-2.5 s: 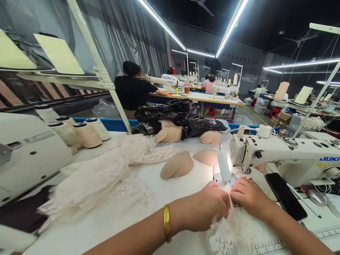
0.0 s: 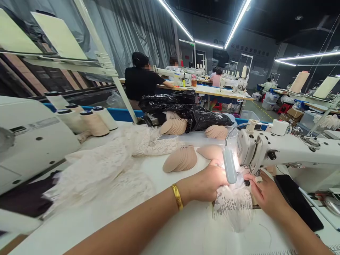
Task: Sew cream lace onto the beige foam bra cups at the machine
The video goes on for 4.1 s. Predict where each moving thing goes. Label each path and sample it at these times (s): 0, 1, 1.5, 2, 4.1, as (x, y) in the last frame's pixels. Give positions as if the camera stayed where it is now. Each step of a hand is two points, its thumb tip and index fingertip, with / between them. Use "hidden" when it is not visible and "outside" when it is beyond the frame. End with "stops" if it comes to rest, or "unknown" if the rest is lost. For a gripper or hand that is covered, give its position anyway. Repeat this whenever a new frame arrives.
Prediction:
cream lace piece with sheer lining: (234, 202) (235, 190) (238, 191) (237, 185) (238, 187)
left hand: (226, 191)/(227, 192) (220, 209)/(223, 201) (220, 193)/(223, 200) (217, 182)/(222, 191) (221, 186)/(222, 192)
right hand: (254, 182)/(244, 182) (244, 193)/(237, 185) (253, 194)/(252, 198) (243, 191)/(235, 183) (248, 185)/(243, 182)

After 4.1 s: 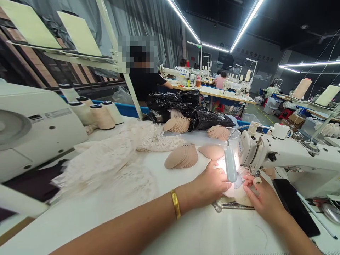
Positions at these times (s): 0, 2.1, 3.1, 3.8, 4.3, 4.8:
cream lace piece with sheer lining: (236, 188) (187, 225) (197, 243) (189, 223) (189, 222) (189, 235)
beige foam bra cup: hidden hidden (176, 160) (181, 160) (169, 159) (186, 206)
left hand: (220, 186)/(220, 192) (170, 248)/(175, 247) (199, 221)/(200, 215) (183, 166)/(183, 163) (176, 156)/(176, 156) (201, 211)/(205, 187)
right hand: (246, 186)/(242, 183) outside/(201, 254) (212, 218)/(210, 213) (205, 207)/(209, 210) (209, 193)/(211, 204) (205, 205)/(209, 208)

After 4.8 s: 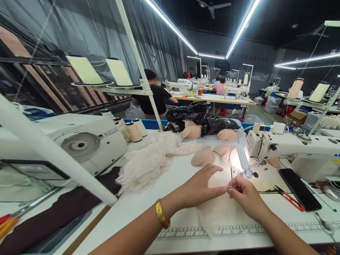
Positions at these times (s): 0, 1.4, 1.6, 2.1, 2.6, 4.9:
cream lace piece with sheer lining: (217, 210) (222, 189) (227, 189) (221, 174) (220, 175) (223, 166)
beige foam bra cup: (217, 181) (232, 184) (235, 184) (229, 172) (228, 173) (237, 171)
left hand: (224, 190)/(224, 176) (221, 165)/(221, 171) (227, 169)/(228, 175) (237, 186)/(234, 193) (238, 187)/(240, 192) (234, 178)/(239, 181)
right hand: (226, 189)/(229, 191) (246, 185)/(241, 191) (248, 183)/(242, 189) (252, 189)/(245, 194) (254, 190)/(246, 194) (248, 179)/(244, 176)

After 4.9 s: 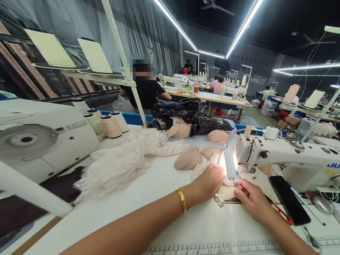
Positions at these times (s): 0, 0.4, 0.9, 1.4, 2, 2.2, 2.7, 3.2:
cream lace piece with sheer lining: (210, 172) (212, 203) (214, 209) (225, 228) (220, 214) (220, 212) (221, 214) (223, 211)
beige foam bra cup: (223, 181) (221, 206) (219, 214) (230, 230) (226, 216) stops
left hand: (220, 186)/(225, 190) (210, 201)/(211, 199) (213, 201)/(215, 195) (228, 229)/(231, 216) (218, 200)/(224, 196) (217, 193)/(222, 190) (222, 193)/(226, 196) (227, 192)/(230, 193)
right hand: (236, 188)/(232, 184) (228, 216)/(234, 194) (233, 230)/(239, 207) (244, 213)/(246, 193) (234, 220)/(246, 188) (234, 222)/(245, 189) (235, 216)/(243, 189) (236, 215)/(241, 188)

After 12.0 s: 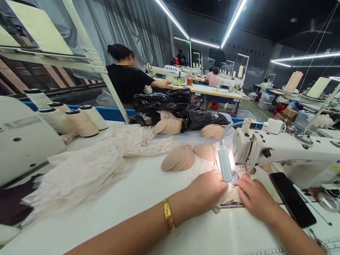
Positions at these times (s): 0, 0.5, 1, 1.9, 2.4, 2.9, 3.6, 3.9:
cream lace piece: hidden hidden hidden (87, 168) (149, 227) (229, 228) outside (202, 232)

